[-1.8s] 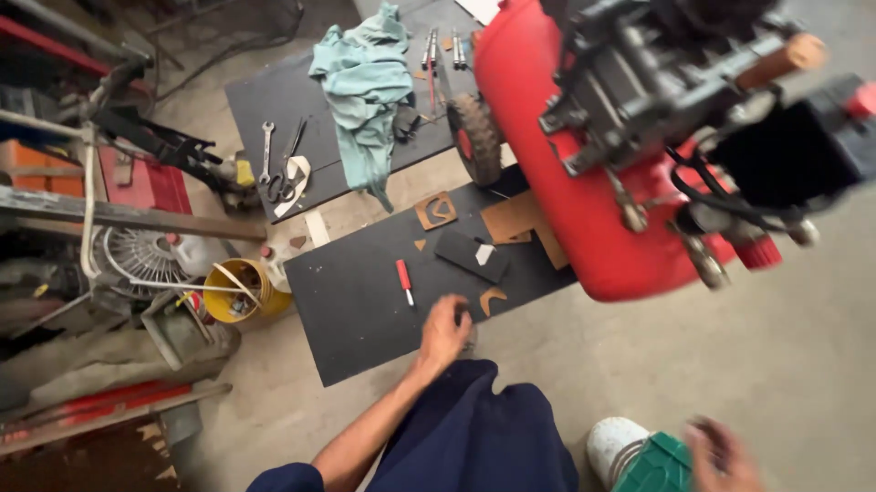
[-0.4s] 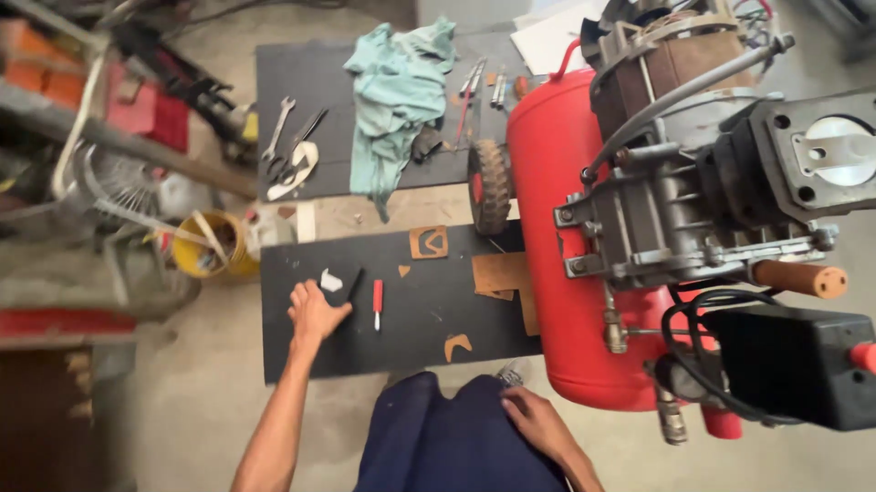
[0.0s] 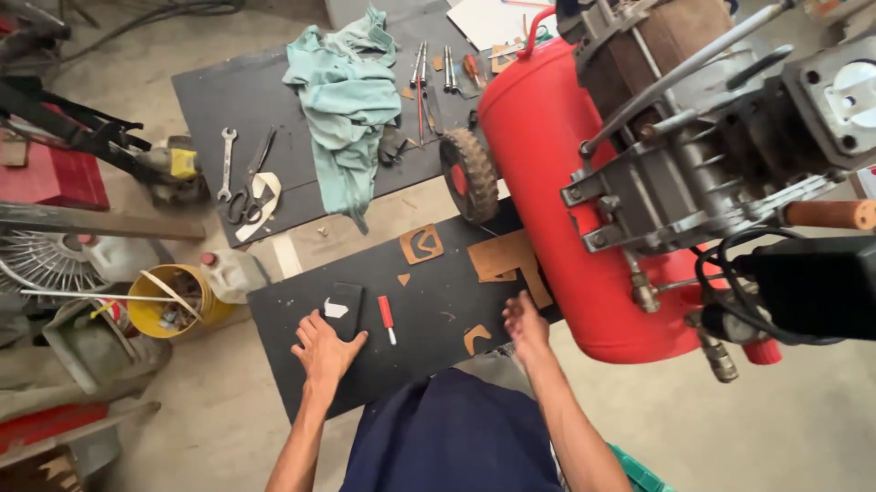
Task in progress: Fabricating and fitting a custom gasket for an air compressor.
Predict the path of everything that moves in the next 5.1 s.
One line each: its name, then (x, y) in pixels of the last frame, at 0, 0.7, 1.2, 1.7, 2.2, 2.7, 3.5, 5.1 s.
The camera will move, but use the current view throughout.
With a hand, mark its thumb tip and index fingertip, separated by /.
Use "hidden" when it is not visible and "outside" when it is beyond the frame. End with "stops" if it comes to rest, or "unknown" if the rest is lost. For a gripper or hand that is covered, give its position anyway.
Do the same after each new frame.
L-shaped brown gasket sheet: (506, 257) (449, 304) (431, 317) stops
small curved brown gasket scrap: (475, 335) (475, 335) (474, 336) (476, 336) (474, 311) hidden hidden hidden
left hand: (365, 336)/(317, 313) (429, 312)/(416, 279) (404, 312)/(408, 298) (385, 338)/(385, 335) (429, 339)/(427, 332) (464, 302)/(475, 287) (422, 265)/(430, 231) (653, 297)/(641, 305)
right hand: (521, 292)/(514, 298) (489, 297)/(490, 310) (482, 335)/(483, 333) (477, 340)/(485, 345) (499, 332)/(498, 326) (536, 386)/(532, 380) (674, 365)/(667, 359) (741, 118)/(739, 124)

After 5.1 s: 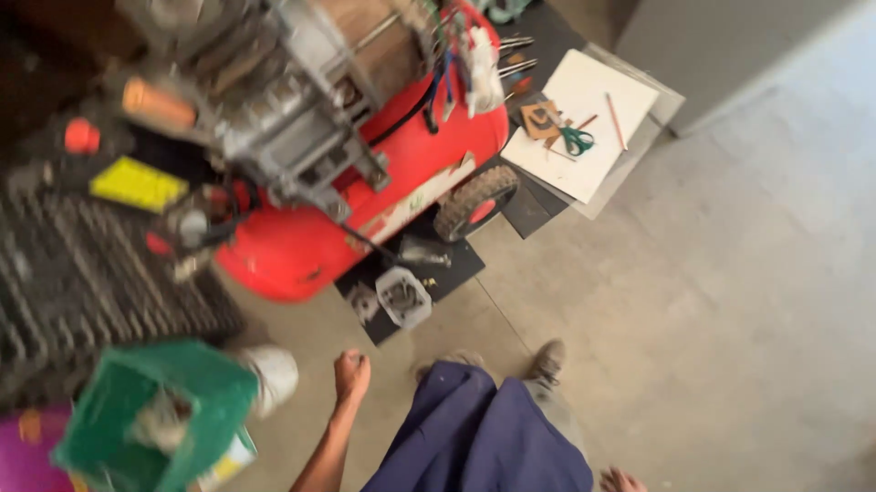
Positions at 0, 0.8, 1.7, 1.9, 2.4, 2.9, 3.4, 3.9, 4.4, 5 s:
square brown gasket template with V cutout: (541, 119) (541, 119) (541, 119) (541, 119) (541, 119) (546, 120) (563, 116) (570, 174) (468, 288) (410, 292)
green-handled scissors: (569, 135) (569, 135) (569, 135) (569, 135) (571, 130) (589, 82) (589, 81) (596, 93) stops
left hand: (365, 351)/(360, 345) (427, 290)/(381, 297) (418, 277)/(373, 302) (437, 283)/(417, 296) (573, 143)/(567, 141) (546, 132)/(532, 136) (566, 133)/(554, 137) (561, 183)/(554, 186) (455, 296)/(447, 292) (394, 302)/(394, 304)
right hand: (619, 445)/(616, 449) (608, 283)/(606, 285) (692, 185)/(689, 184) (678, 87)/(678, 86) (565, 122)/(576, 117) (590, 80)/(593, 78) (590, 69)/(591, 66) (586, 149)/(583, 153) (478, 271)/(481, 272) (420, 285)/(421, 278)

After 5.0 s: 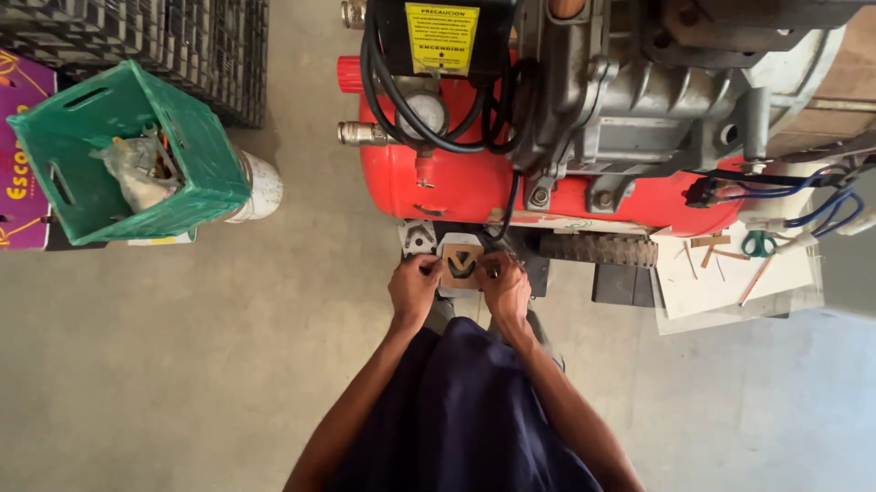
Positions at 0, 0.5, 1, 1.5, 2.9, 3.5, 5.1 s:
square brown gasket template with V cutout: (461, 265) (461, 266) (460, 266) (460, 266) (459, 266) (446, 270) (227, 177)
left hand: (443, 264)/(440, 263) (453, 267)/(444, 248) (447, 263)/(442, 248) (447, 262)/(442, 252) (443, 283)/(442, 249) (433, 270)/(429, 271) (209, 172)/(221, 169)
right hand: (477, 270)/(482, 264) (475, 268)/(485, 252) (472, 266)/(483, 250) (473, 265)/(482, 249) (472, 264)/(481, 247) (549, 316)/(546, 306) unknown

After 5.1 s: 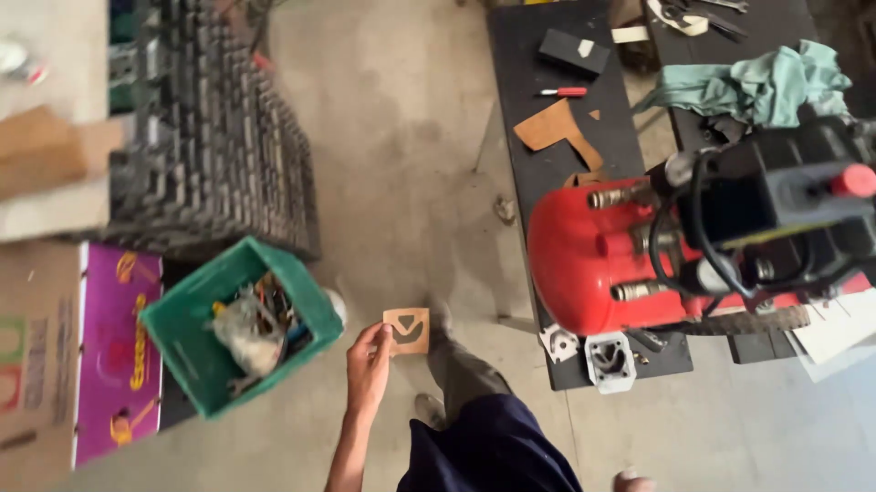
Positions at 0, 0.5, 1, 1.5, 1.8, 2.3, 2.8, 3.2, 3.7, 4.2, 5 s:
L-shaped brown gasket sheet: (553, 128) (553, 128) (553, 128) (553, 128) (553, 128) (563, 121) (566, 115) (572, 110) (582, 107) stops
square brown gasket template with V cutout: (407, 331) (493, 153) (550, 125) (549, 127) (545, 131) (544, 127) (543, 130) (544, 129) (535, 144) (526, 147) (526, 147)
orange pencil with blue end: hidden hidden (442, 325) (565, 146) (554, 148) (557, 139) (564, 131) (564, 127) (562, 129) (559, 139) (579, 113)
left hand: (387, 330)/(390, 323) (482, 148)/(480, 146) (533, 106)/(532, 106) (535, 115)/(533, 118) (527, 114)/(529, 114) (526, 118)/(548, 108) (512, 140)/(548, 114) (512, 133)/(548, 116) (517, 136)/(543, 125) (515, 140)/(554, 146) (520, 127)/(555, 135)

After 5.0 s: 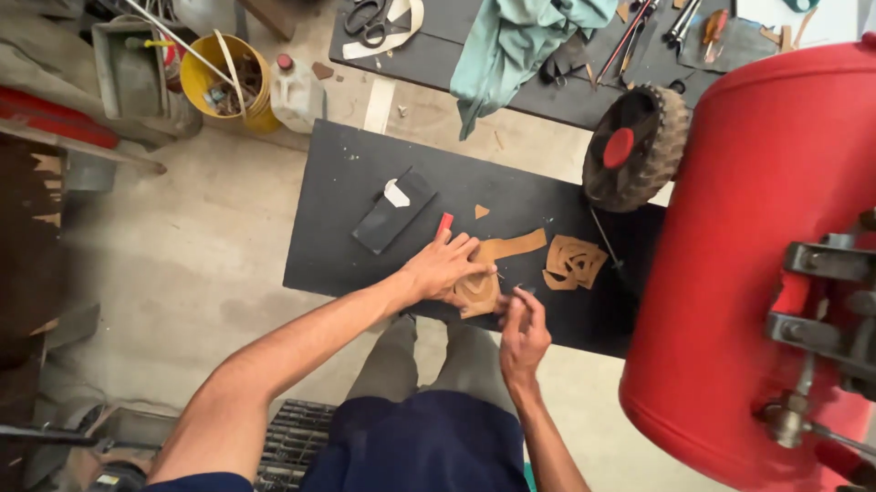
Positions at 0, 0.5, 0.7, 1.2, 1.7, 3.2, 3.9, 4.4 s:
orange pencil with blue end: (517, 291) (518, 299) (515, 301) (509, 305) (502, 304) (507, 305) (505, 303) (525, 311)
right hand: (518, 301)/(518, 289) (496, 280)/(491, 276) (493, 280)/(490, 277) (487, 279)/(488, 277) (479, 280)/(478, 275) (486, 287)/(484, 285) (483, 279)/(484, 277) (503, 293)/(495, 291)

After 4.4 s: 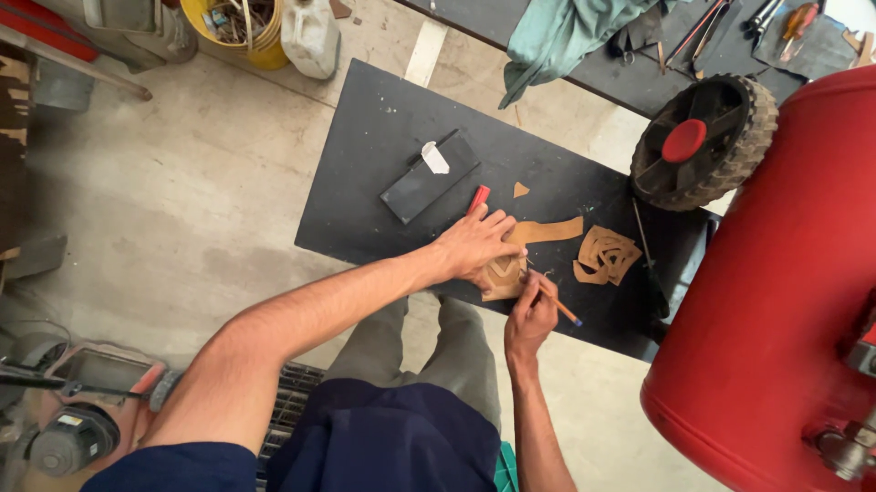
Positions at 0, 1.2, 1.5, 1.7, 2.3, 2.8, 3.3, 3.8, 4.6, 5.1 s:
orange pencil with blue end: (557, 302) (553, 288) (554, 289) (554, 289) (556, 289) (546, 305) (526, 308) (520, 298) stops
left hand: (485, 293)/(513, 251) (485, 290)/(518, 255) (484, 289)/(518, 256) (489, 290)/(513, 259) (489, 294)/(504, 266) stops
right hand: (536, 280)/(527, 277) (530, 269)/(527, 267) (531, 268)/(529, 266) (531, 269)/(528, 267) (531, 270)/(529, 268) (525, 284)/(522, 283) (504, 289)/(503, 289) (495, 280)/(495, 279) stops

